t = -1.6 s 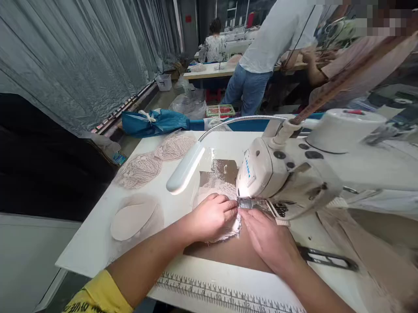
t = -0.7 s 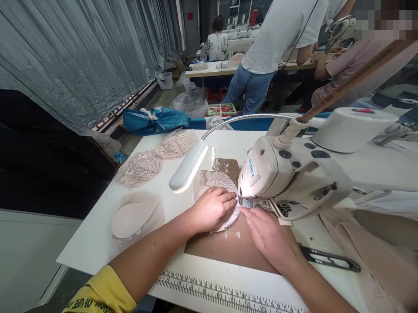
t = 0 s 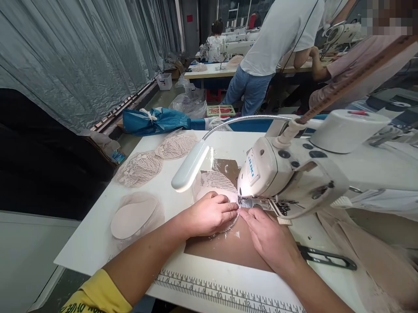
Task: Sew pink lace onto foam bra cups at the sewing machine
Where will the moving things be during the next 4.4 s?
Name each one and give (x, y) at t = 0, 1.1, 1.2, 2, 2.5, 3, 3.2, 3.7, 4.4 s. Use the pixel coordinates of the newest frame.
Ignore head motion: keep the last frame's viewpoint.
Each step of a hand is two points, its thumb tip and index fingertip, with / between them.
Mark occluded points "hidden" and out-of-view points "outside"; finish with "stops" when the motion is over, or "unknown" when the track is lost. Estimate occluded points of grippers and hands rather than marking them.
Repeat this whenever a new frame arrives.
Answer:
left hand: (234, 221)/(239, 214) (234, 218)/(227, 218) (235, 219)/(226, 219) (237, 223)/(231, 220) (236, 218)/(235, 215) (236, 227)/(236, 222) (234, 229)/(232, 226) (234, 239)/(236, 235) (234, 220)/(238, 215)
right hand: (255, 221)/(240, 210) (255, 220)/(242, 211) (255, 221)/(242, 212) (254, 223)/(240, 214) (255, 220)/(241, 210) (254, 224)/(239, 216) (255, 227)/(239, 219) (256, 223)/(240, 215) (255, 221)/(239, 208)

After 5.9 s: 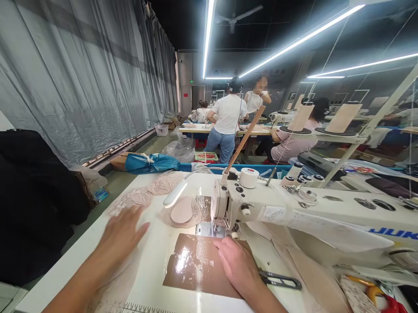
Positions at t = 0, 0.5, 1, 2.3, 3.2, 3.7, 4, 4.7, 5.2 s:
foam bra cup with pink lace: (118, 274) (130, 294) (198, 282) (208, 278) (201, 271) (198, 263) (196, 264) (195, 259) (194, 254)
left hand: (145, 224)/(141, 210) (136, 258)/(128, 271) (194, 262)/(204, 255) (210, 255)/(213, 251) (211, 252)/(216, 235) (209, 250)/(210, 247) (211, 256)/(210, 249) (208, 246)/(208, 242) (209, 250)/(215, 245)
right hand: (226, 250)/(214, 247) (224, 250)/(215, 250) (221, 254)/(219, 265) (219, 255)/(215, 256) (219, 248)/(216, 240) (225, 243)/(219, 243) (226, 250)/(216, 244) (226, 251)/(215, 241) (225, 244)/(217, 239)

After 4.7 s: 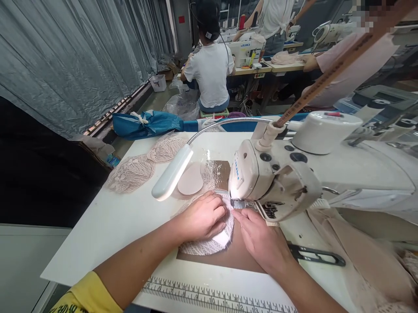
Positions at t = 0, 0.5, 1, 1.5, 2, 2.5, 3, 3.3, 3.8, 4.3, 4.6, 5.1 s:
foam bra cup with pink lace: (209, 227) (208, 224) (207, 223) (209, 221) (209, 216) (209, 211) (209, 207) (209, 206) (209, 205) (210, 206) (210, 204) (210, 202)
left hand: (225, 221)/(225, 216) (227, 227)/(234, 220) (227, 225)/(235, 216) (227, 221)/(234, 211) (224, 216)/(234, 210) (223, 212)/(230, 204) (224, 231)/(224, 219) (221, 219)/(216, 221) (221, 220)/(220, 218) (221, 231)/(228, 219) (222, 228)/(230, 213) (216, 225)/(228, 221)
right hand: (247, 223)/(232, 211) (247, 219)/(235, 211) (245, 221)/(231, 213) (246, 218)/(232, 209) (246, 219)/(233, 212) (242, 217)/(231, 209) (245, 222)/(234, 213) (245, 223)/(235, 217) (247, 227)/(230, 216) (251, 228)/(234, 219) (249, 220)/(233, 211) (248, 233)/(230, 228)

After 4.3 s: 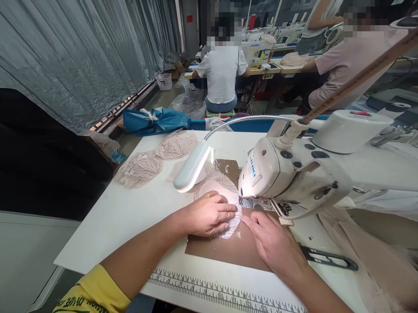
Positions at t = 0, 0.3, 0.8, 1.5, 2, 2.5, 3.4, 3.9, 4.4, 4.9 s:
foam bra cup with pink lace: (219, 203) (219, 202) (218, 199) (219, 200) (219, 199) (219, 199) (220, 196) (218, 193) (216, 192) (218, 223)
left hand: (231, 228)/(237, 217) (232, 225)/(239, 211) (225, 223)/(237, 219) (229, 228)/(237, 226) (223, 228)/(236, 229) (224, 228)/(236, 230) (231, 217)/(240, 208) (233, 213)/(240, 207) (229, 208)/(236, 201) (232, 226)/(228, 215)
right hand: (260, 227)/(243, 217) (258, 219)/(242, 209) (257, 232)/(239, 226) (258, 233)/(239, 229) (259, 234)/(239, 230) (257, 234)/(238, 228) (259, 232)/(241, 225) (258, 221)/(241, 210) (256, 220)/(241, 210) (262, 221)/(247, 210)

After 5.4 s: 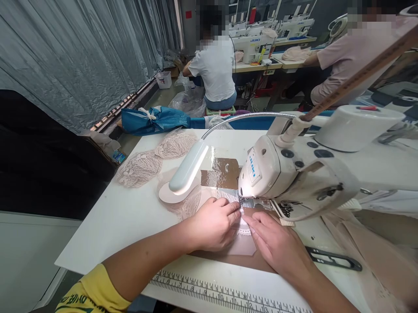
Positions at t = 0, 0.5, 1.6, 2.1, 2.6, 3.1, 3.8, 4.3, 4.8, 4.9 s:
foam bra cup with pink lace: (217, 222) (215, 212) (212, 191) (203, 189) (218, 240) (222, 267) (218, 270) (218, 270) (219, 278) (220, 275)
black thread snips: (331, 259) (331, 259) (331, 259) (331, 259) (306, 244) (277, 244) (250, 234) (248, 235) (242, 238) (251, 232)
left hand: (237, 229)/(242, 213) (232, 223)/(240, 211) (225, 205)/(235, 197) (218, 200)/(223, 199) (222, 224)/(222, 196) (228, 240)/(234, 223) (231, 241)/(227, 233) (230, 237)/(235, 231) (236, 244)/(235, 246) (234, 243)/(239, 240)
right hand: (257, 225)/(242, 218) (261, 235)/(245, 232) (255, 223)/(241, 214) (277, 239)/(263, 226) (330, 258)/(300, 241) (260, 240)/(252, 223) (235, 233)/(236, 238) (243, 236)/(235, 224) (237, 237)/(232, 234) (240, 234)/(236, 229)

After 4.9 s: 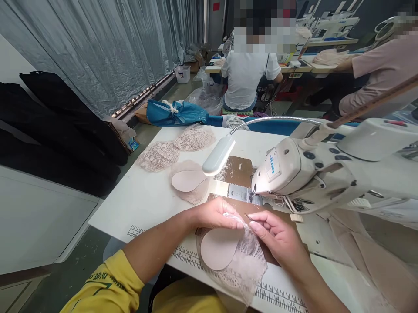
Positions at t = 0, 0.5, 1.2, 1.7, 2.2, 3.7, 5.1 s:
foam bra cup with pink lace: (229, 253) (228, 254) (229, 254) (235, 259) (239, 267) (229, 228) (229, 222)
black thread snips: (260, 223) (252, 229) (258, 224) (255, 227) (259, 239) (256, 225) (256, 222)
left hand: (245, 229)/(247, 229) (247, 230)/(241, 232) (246, 230)/(244, 233) (222, 227)/(233, 216) unknown
right hand: (250, 223)/(246, 220) (244, 228)/(239, 223) (247, 223)/(243, 219) (243, 229)/(242, 228) (245, 234)/(244, 239) (265, 226)/(248, 209) (269, 223)/(251, 206)

